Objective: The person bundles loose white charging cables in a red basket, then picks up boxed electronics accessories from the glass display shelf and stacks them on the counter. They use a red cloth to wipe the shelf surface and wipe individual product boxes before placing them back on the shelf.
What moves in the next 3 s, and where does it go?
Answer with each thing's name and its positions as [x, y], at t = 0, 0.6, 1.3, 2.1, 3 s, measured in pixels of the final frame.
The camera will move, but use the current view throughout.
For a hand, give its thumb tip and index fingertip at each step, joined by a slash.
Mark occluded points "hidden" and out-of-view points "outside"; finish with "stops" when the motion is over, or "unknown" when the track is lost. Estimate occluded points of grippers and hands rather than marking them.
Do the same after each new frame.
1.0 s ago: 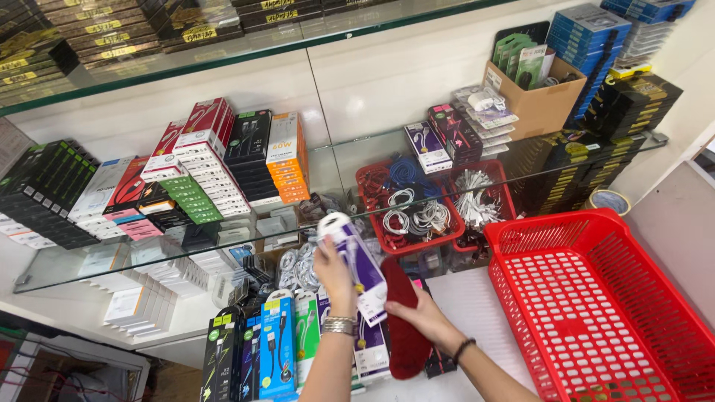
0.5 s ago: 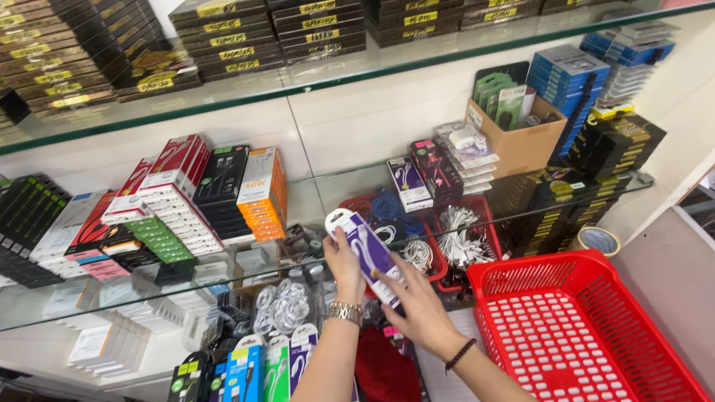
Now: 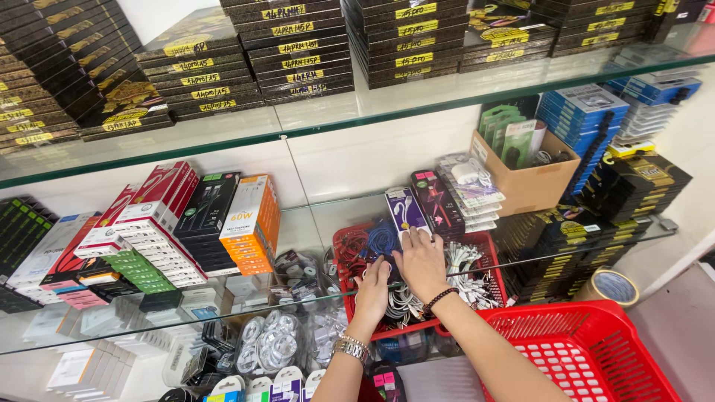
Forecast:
red cloth: outside outside outside [432, 340] [394, 389]
black and pink cable box: [388, 389] [388, 389] [388, 389] [409, 387] [357, 330]
left hand: [387, 264]/[383, 256] [314, 306]/[322, 301] outside/[399, 363] [413, 351]/[417, 344] [350, 301]/[350, 289]
right hand: [395, 252]/[406, 233] [358, 390]/[364, 334] [444, 375]/[447, 358] [437, 307]/[453, 290] [395, 340]/[408, 311]

